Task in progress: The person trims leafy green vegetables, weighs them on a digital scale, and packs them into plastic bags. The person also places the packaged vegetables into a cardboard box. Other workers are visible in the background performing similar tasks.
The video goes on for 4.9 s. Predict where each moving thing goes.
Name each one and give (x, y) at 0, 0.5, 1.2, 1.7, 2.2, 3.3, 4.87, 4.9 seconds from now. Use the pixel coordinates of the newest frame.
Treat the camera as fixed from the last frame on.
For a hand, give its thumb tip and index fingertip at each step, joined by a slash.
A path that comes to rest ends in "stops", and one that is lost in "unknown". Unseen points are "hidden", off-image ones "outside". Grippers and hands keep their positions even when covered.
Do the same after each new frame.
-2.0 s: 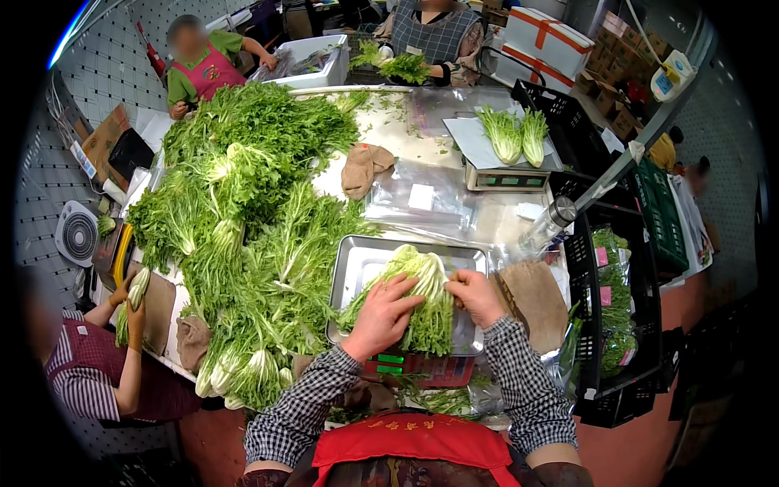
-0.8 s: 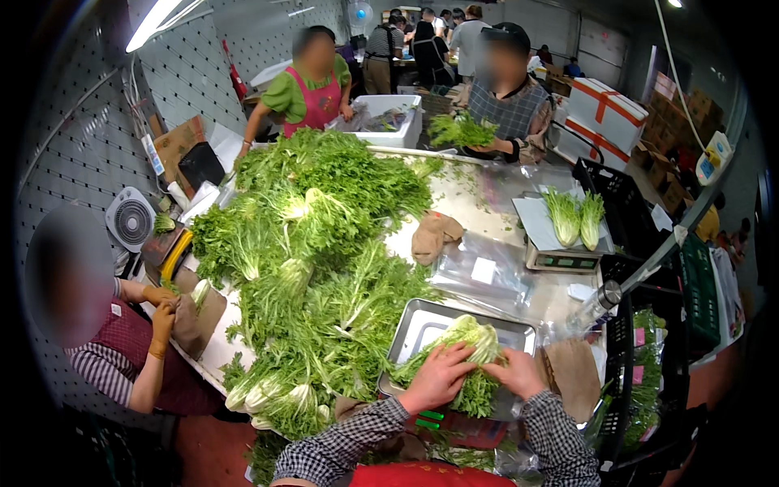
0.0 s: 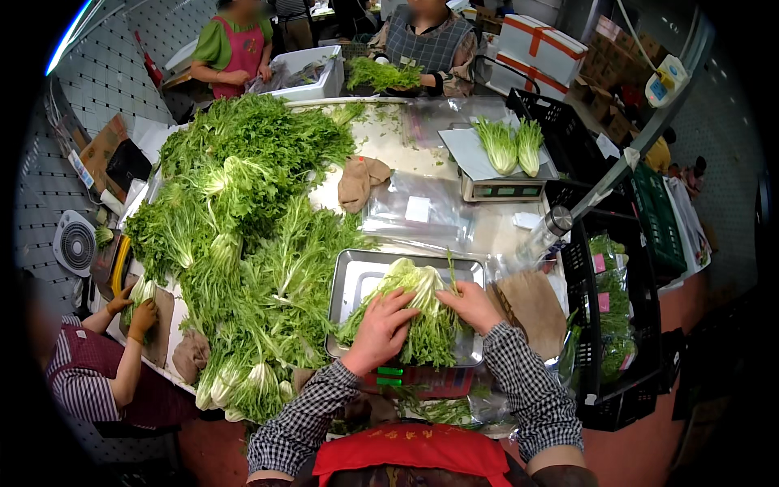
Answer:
bunch of frisée lettuce: (414, 309) (408, 305) (380, 315) (401, 314) (403, 308) (411, 314) (348, 332) (342, 330)
few loose lettuce stalks: (454, 292) (451, 296) (353, 250) hidden hidden hidden hidden hidden
left hand: (406, 323)/(417, 310) (406, 330)/(429, 312) (423, 351)/(430, 333) (328, 317)/(330, 307) (377, 277)/(372, 268) (420, 309)/(400, 261) (323, 309)/(335, 289) (318, 309)/(333, 290)
right hand: (440, 294)/(443, 298) (442, 288)/(442, 292) (372, 248)/(365, 234) (461, 275)/(455, 275) (425, 282)/(433, 269) (430, 296)/(440, 276) (358, 317)/(354, 276) (358, 321)/(354, 279)

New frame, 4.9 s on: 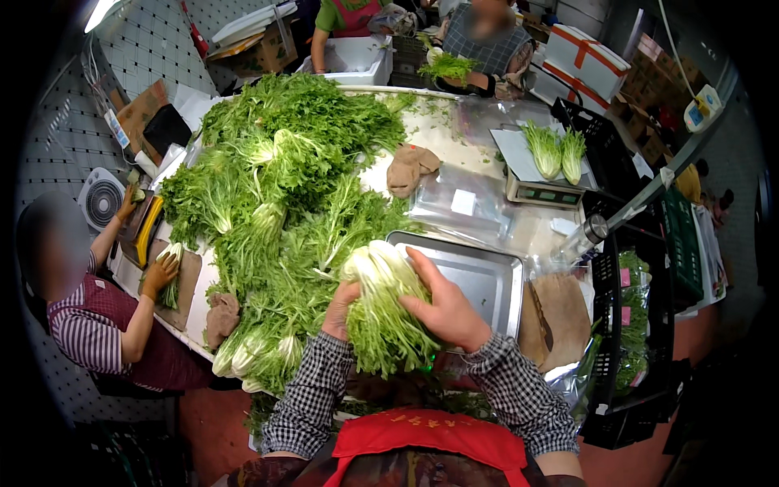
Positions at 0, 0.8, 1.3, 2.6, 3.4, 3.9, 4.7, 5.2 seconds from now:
bunch of frisée lettuce: (387, 307) (344, 310) (429, 321) (375, 321) (368, 324) (372, 322) (368, 323) (374, 321)
left hand: (365, 284)/(379, 268) (306, 289)/(327, 271) (439, 358)/(440, 345) (339, 299)/(356, 292) (347, 302)/(357, 295) (350, 303)/(359, 291) (348, 300)/(358, 291) (341, 300)/(356, 294)
right hand: (408, 299)/(408, 257) (444, 319)/(433, 319) (475, 292)/(443, 297) (435, 328)/(423, 321) (398, 322)/(394, 311) (409, 308)/(410, 306) (392, 338)/(397, 333) (421, 379)/(425, 373)

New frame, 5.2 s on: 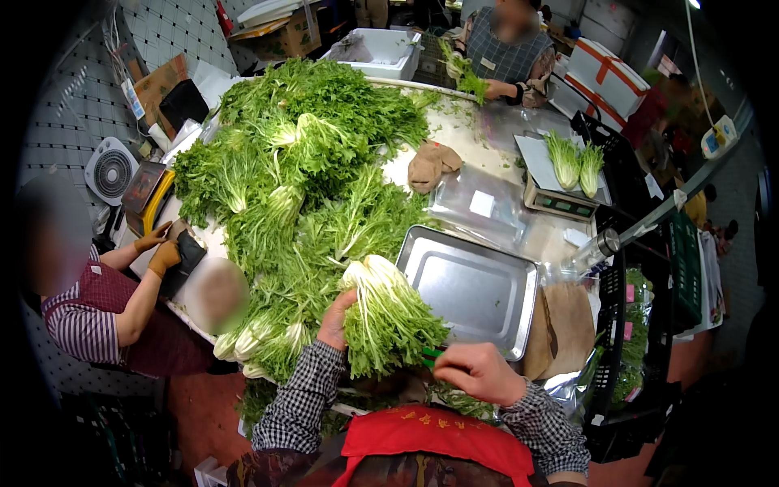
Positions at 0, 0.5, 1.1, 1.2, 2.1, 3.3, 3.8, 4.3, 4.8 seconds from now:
bunch of frisée lettuce: (387, 314) (377, 314) (371, 308) (373, 313) (390, 333) (362, 334) (329, 333) (294, 339) (355, 339)
brown paper wrapping sheet: (560, 328) (560, 328) (560, 328) (560, 328) (560, 328) (561, 318) (576, 312) (450, 282) (449, 302)
left hand: (356, 290)/(370, 286) (366, 289)/(374, 275) (338, 284)/(359, 278) (336, 296)/(358, 285) (380, 296)/(395, 285) (331, 308)/(347, 296) (303, 314)/(320, 301) (282, 323)/(299, 308) (316, 320)/(343, 307)
right hand: (437, 375)/(440, 369) (398, 310)/(398, 307) (453, 375)/(452, 372) (474, 346)/(468, 348) (550, 342)/(550, 341) (587, 318)/(591, 318) (656, 280)/(646, 278) (554, 298)/(550, 296) (509, 319)/(510, 295)

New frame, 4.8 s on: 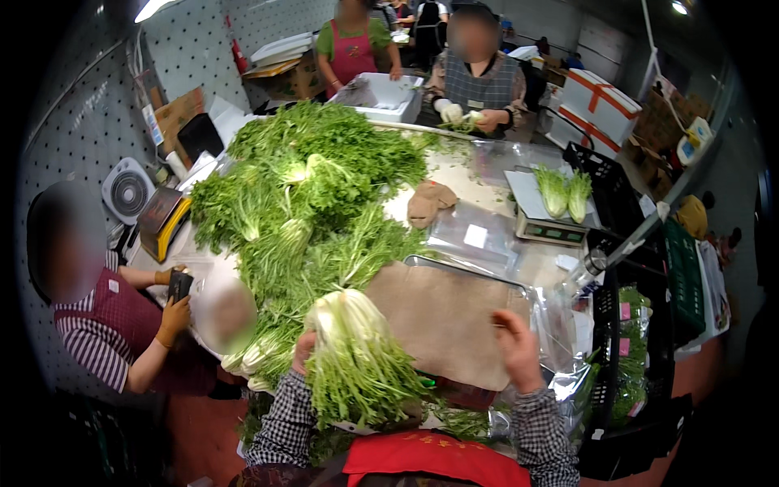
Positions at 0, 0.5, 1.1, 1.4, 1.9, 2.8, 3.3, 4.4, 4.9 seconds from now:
bunch of frisée lettuce: (355, 356) (440, 327) (448, 319) (448, 319) (448, 319) hidden hidden hidden hidden
brown paper wrapping sheet: (443, 324) (444, 322) (444, 322) (444, 322) (445, 317) (456, 316) (457, 324) (489, 351) (581, 411)
left hand: (320, 334)/(345, 324) (454, 299)/(452, 285) (410, 293)/(407, 281) (360, 295)/(353, 287) (387, 289)/(386, 284) (467, 315)/(464, 313) (465, 316)/(467, 308) (484, 347)/(477, 307) (549, 353)/(554, 339)
right hand: (496, 334)/(497, 313) (455, 339)/(479, 309) (487, 324)/(497, 310) (530, 336)/(537, 327) (513, 327)/(513, 315) (444, 342)/(445, 327) (470, 321)/(475, 326) (501, 362)/(508, 348) (592, 425)/(599, 417)

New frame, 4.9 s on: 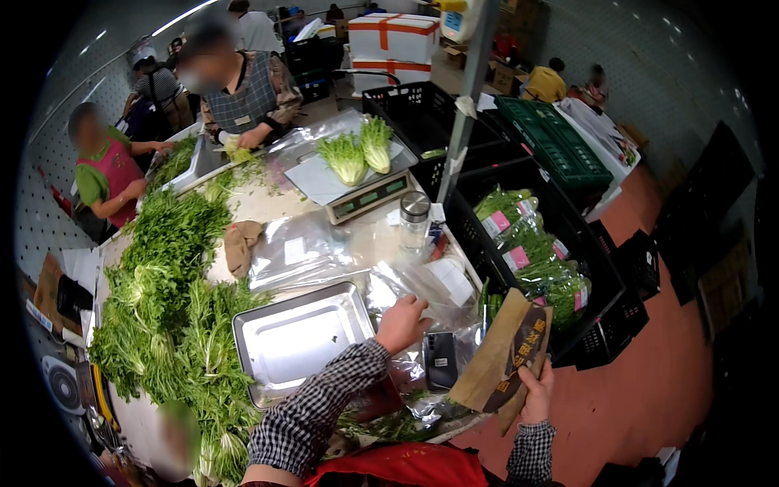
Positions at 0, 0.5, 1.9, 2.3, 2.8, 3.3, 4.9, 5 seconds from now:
brown paper wrapping sheet: (505, 356) (512, 357) (460, 335) (454, 340) (450, 343) (439, 349) (405, 359) (402, 360)
clear plastic bag with white label: (297, 253) (297, 253) (293, 243) (233, 193) (150, 231) (197, 259) (287, 333) (287, 332)
left hand: (428, 321)/(424, 304) (434, 331)/(432, 311) (284, 251)/(280, 255) (252, 225)/(252, 224) (195, 298)/(192, 303) (223, 261)/(224, 263) (310, 344)/(307, 345) (309, 343)/(306, 345)
right hand: (523, 366)/(531, 349) (530, 365)/(537, 350) (479, 341)/(487, 321) (473, 349)/(480, 328) (470, 352)/(476, 331) (461, 357)/(466, 334) (429, 367)/(430, 341) (424, 368)/(426, 341)

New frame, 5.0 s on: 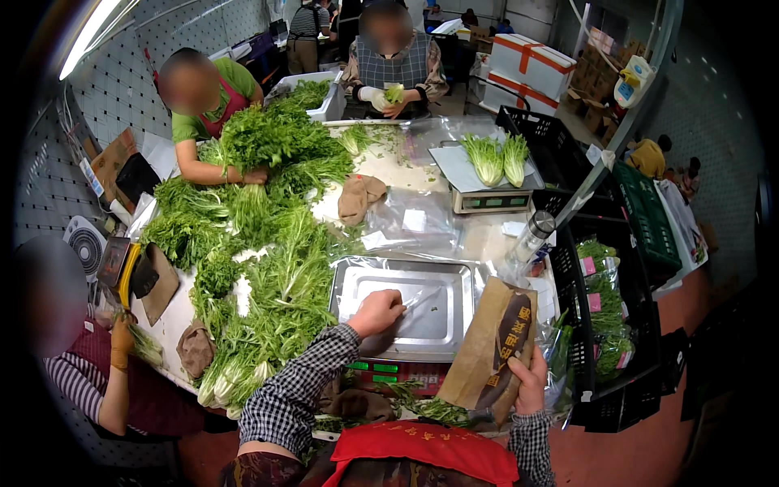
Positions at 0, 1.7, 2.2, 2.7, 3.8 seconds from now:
brown paper wrapping sheet: (492, 348) (440, 326) (439, 344) (437, 348) (431, 354)
clear plastic bag with white label: (389, 290) (412, 299) (434, 296) (421, 311) (391, 298)
left hand: (404, 307)/(399, 308) (464, 341)/(458, 334) (419, 349)/(415, 322) (407, 408)/(399, 401) (431, 337)/(433, 330)
right hand: (512, 360)/(518, 338) (458, 332)/(490, 284) (465, 342)/(462, 322) (455, 345)/(456, 328) (441, 355)/(473, 296)

